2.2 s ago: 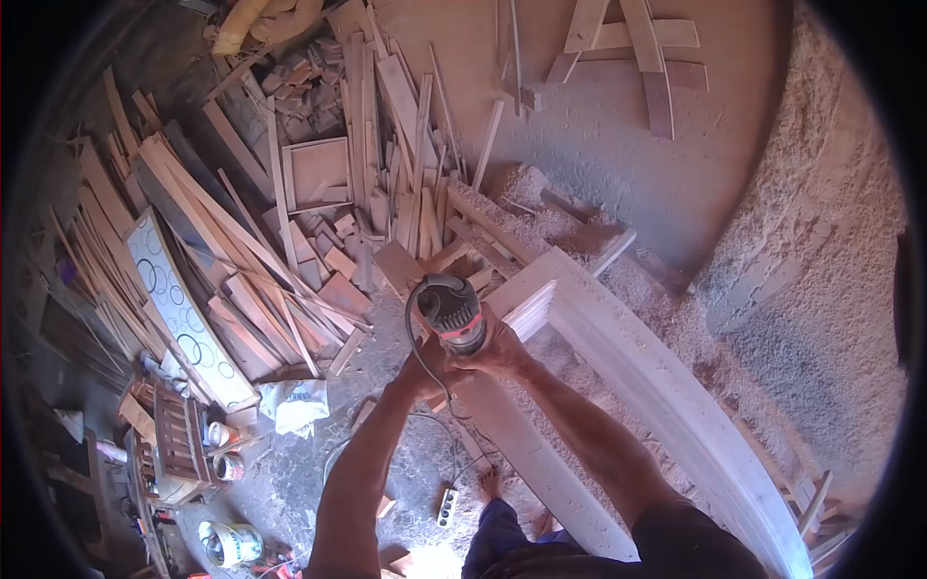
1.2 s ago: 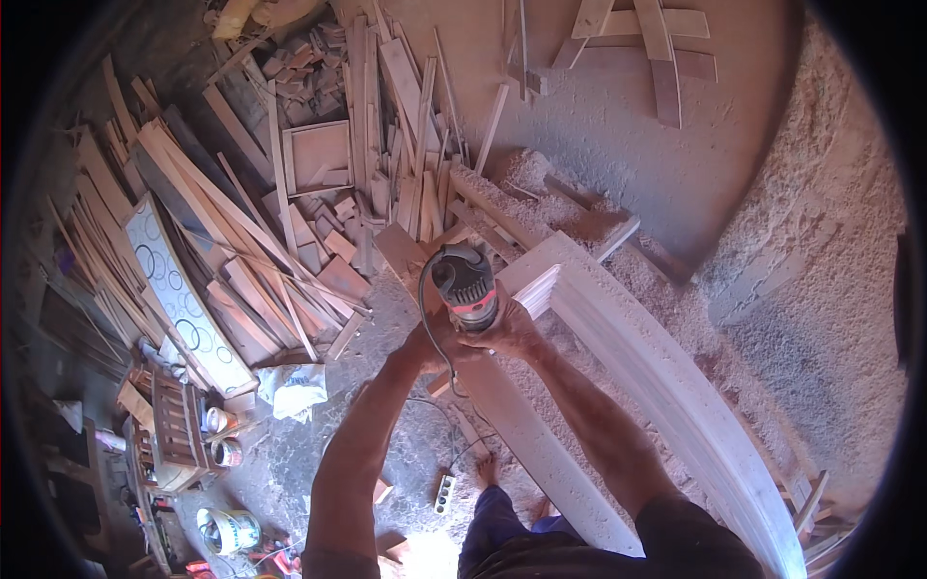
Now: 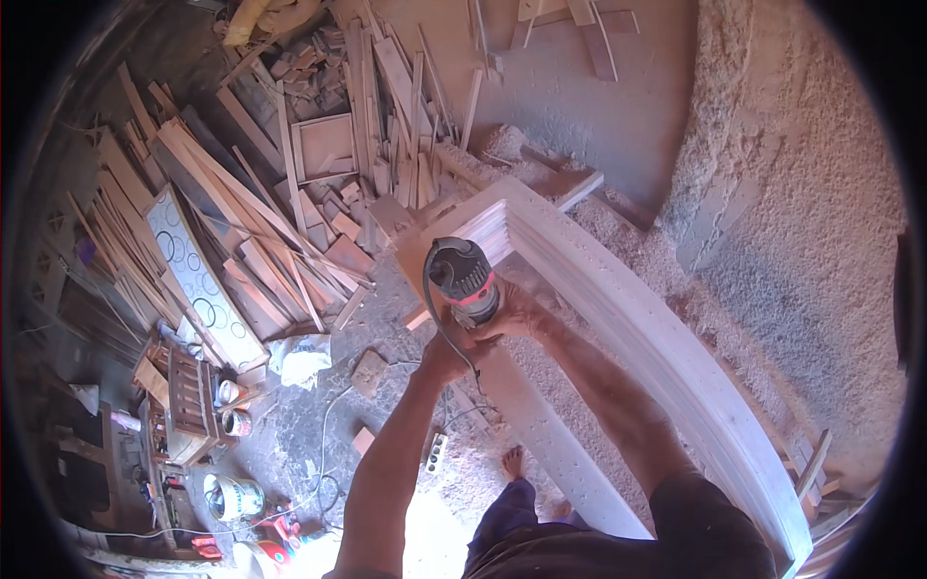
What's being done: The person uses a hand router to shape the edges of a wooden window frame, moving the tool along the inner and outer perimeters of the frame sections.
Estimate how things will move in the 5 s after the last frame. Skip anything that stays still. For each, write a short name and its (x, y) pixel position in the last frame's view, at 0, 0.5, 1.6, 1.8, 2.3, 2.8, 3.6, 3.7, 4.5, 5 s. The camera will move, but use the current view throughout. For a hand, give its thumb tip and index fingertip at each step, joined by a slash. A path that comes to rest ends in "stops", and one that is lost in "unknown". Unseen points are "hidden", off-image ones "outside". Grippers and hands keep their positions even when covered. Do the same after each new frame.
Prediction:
black and red hand router: (466, 282) (507, 326) (549, 400) (533, 378) (505, 334) (502, 280) (450, 256) (455, 260) (562, 383) (606, 427)
left hand: (492, 344)/(497, 313) (527, 390)/(534, 357) (560, 454)/(544, 411) (553, 434)/(527, 386) (530, 399)/(508, 350) (516, 354)/(482, 315) (479, 321)/(479, 296) (482, 327)/(483, 301) (574, 445)/(559, 396) (608, 488)/(581, 430)
right hand: (473, 337)/(467, 285) (516, 390)/(508, 331) (553, 456)/(551, 404) (536, 432)/(534, 382) (513, 395)/(505, 337) (493, 344)/(486, 301) (455, 311)/(449, 262) (459, 318)/(451, 269) (559, 450)/(552, 383) (597, 494)/(597, 434)

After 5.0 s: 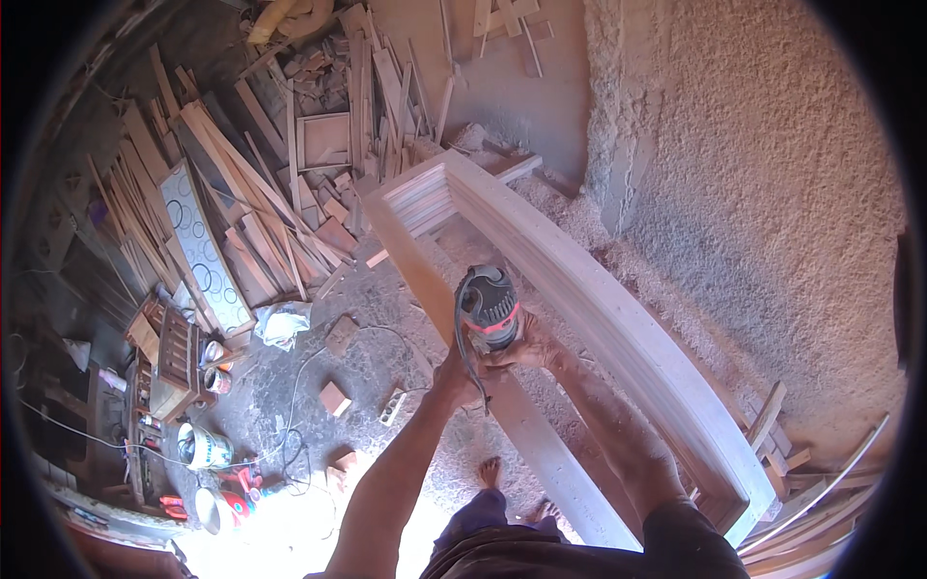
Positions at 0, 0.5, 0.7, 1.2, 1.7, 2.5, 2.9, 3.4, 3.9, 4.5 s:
black and red hand router: (491, 307) (532, 370) (549, 400) (546, 404) (520, 366) (483, 320) (461, 294) (429, 243) (461, 295) (533, 373)
left hand: (502, 375)/(477, 320) (535, 432)/(516, 381) (552, 456)/(537, 412) (550, 456)/(530, 406) (532, 427)/(504, 374) (498, 384)/(478, 339) (474, 359)/(465, 322) (449, 308)/(448, 280) (483, 361)/(486, 331) (542, 425)/(525, 380)
right hand: (481, 362)/(481, 308) (523, 425)/(516, 364) (540, 451)/(533, 390) (538, 451)/(530, 393) (513, 421)/(506, 363) (479, 372)/(476, 320) (460, 343)/(459, 293) (430, 294)/(426, 248) (466, 356)/(463, 299) (528, 442)/(524, 388)

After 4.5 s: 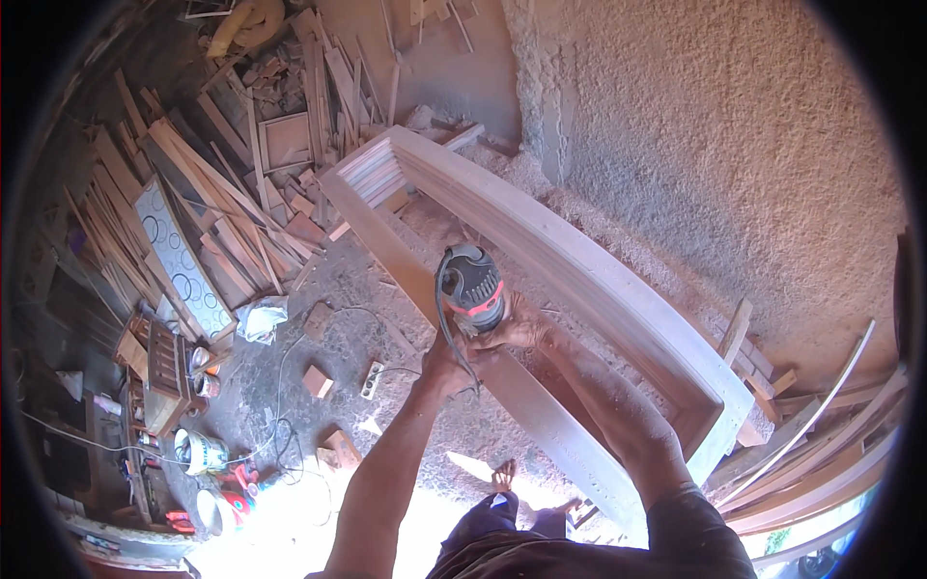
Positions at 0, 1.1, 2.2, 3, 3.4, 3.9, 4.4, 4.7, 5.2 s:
black and red hand router: (474, 289) (573, 392) (546, 381) (479, 299) (455, 267) (502, 325) (569, 407) (597, 433) (630, 459)
left hand: (493, 344)/(472, 303) (575, 448)/(550, 406) (560, 440)/(530, 393) (499, 367)/(471, 325) (439, 354)/(427, 341) (532, 386)/(499, 353) (592, 454)/(560, 412) (620, 478)/(583, 438) (636, 499)/(608, 462)
right hand: (472, 348)/(463, 299) (572, 458)/(562, 392) (554, 445)/(538, 373) (485, 362)/(472, 303) (461, 330)/(453, 275) (512, 390)/(497, 326) (575, 465)/(564, 406) (600, 490)/(585, 422) (630, 505)/(612, 450)

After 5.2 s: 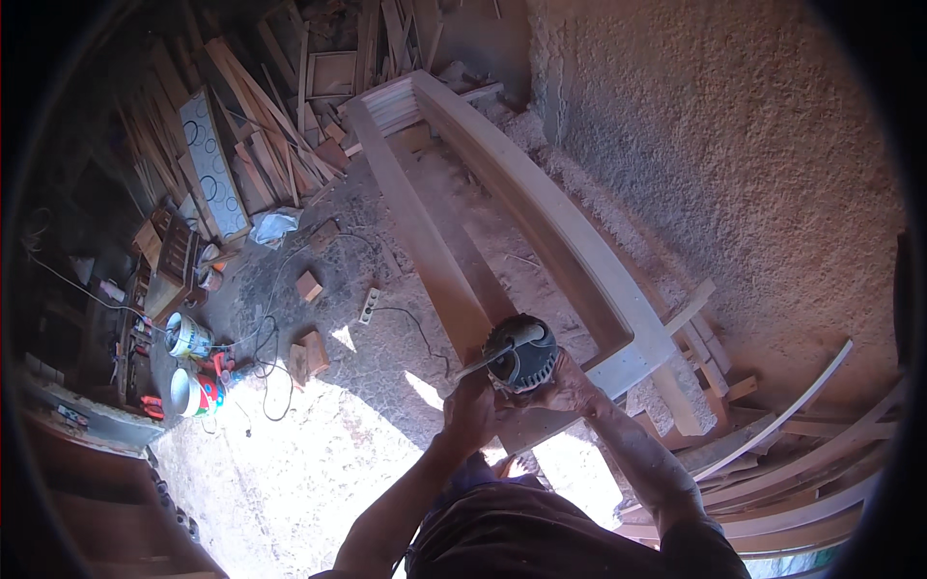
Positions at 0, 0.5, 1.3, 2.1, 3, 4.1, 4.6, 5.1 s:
black and red hand router: (521, 356) (539, 377) (543, 391) (508, 324) (420, 171) (373, 113) (367, 101) (362, 93)
left hand: (523, 405)/(501, 354) (531, 399)/(516, 374) (540, 418)/(508, 375) (501, 382)/(477, 323) (424, 228)/(412, 189) (380, 146)/(374, 129) (372, 128)/(368, 114) (366, 117)/(366, 100)
right hand: (510, 402)/(505, 341) (532, 424)/(512, 372) (533, 433)/(518, 367) (489, 373)/(488, 312) (403, 212)/(409, 181) (366, 134)/(370, 114) (359, 118)/(367, 101) (354, 110)/(364, 95)

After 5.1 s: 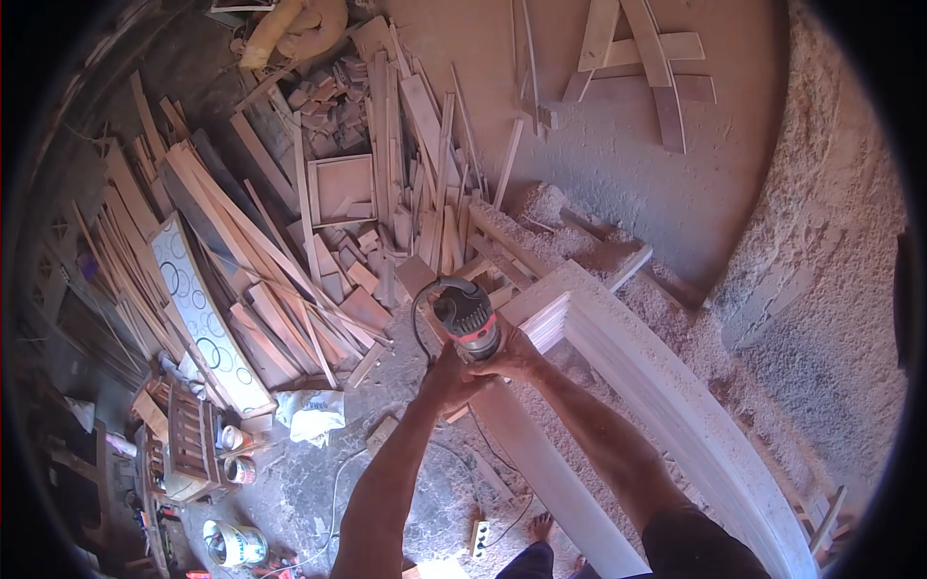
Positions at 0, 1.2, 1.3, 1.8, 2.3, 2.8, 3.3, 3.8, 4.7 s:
black and red hand router: (469, 320) (526, 285) (530, 285) (578, 350) (699, 537) hidden hidden hidden hidden
rectangular wooden window frame: (690, 398) (690, 398) (690, 398) (690, 398) (690, 398) (720, 450) (748, 440) (780, 501) (496, 311)
left hand: (496, 384)/(477, 331) (529, 357)/(515, 302) (529, 356)/(516, 302) (532, 410)/(498, 356) (591, 428)/(595, 433) (721, 412)/(698, 423) (731, 388)/(723, 391) (816, 482)/(800, 398) outside
right hand: (469, 372)/(471, 320) (509, 339)/(515, 297) (511, 338)/(518, 296) (561, 400)/(574, 355) (674, 547)/(724, 505) unknown

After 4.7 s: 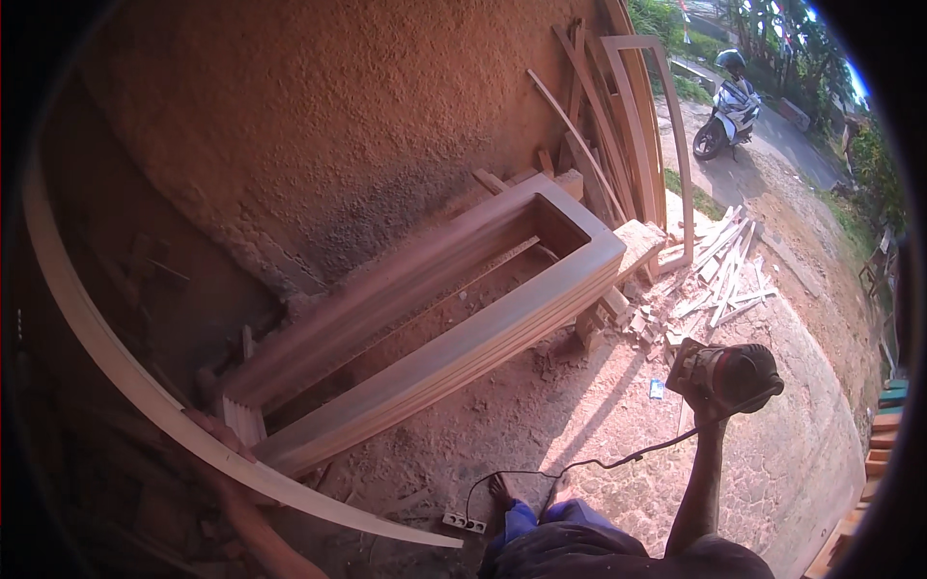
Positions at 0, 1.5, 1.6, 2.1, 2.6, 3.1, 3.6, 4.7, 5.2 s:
black and red hand router: (727, 376) (676, 392) (658, 373) (566, 314) (397, 312) (218, 351) (220, 369) (229, 380) (226, 395)
left hand: (182, 427)/(206, 421) (445, 343)/(428, 343) (453, 355)/(433, 330) (379, 430)/(346, 391) (353, 417)/(324, 389) (225, 435)/(212, 418) (232, 405)/(230, 387) (246, 414)/(237, 390) (246, 427)/(240, 406)
right hand: (682, 382)/(709, 355) (624, 382)/(652, 361) (594, 358)/(620, 334) (493, 316)/(512, 289) (375, 343)/(384, 315) (224, 390)/(222, 373) (220, 403)/(218, 378) (221, 407)/(225, 386) (215, 417)/(213, 395)

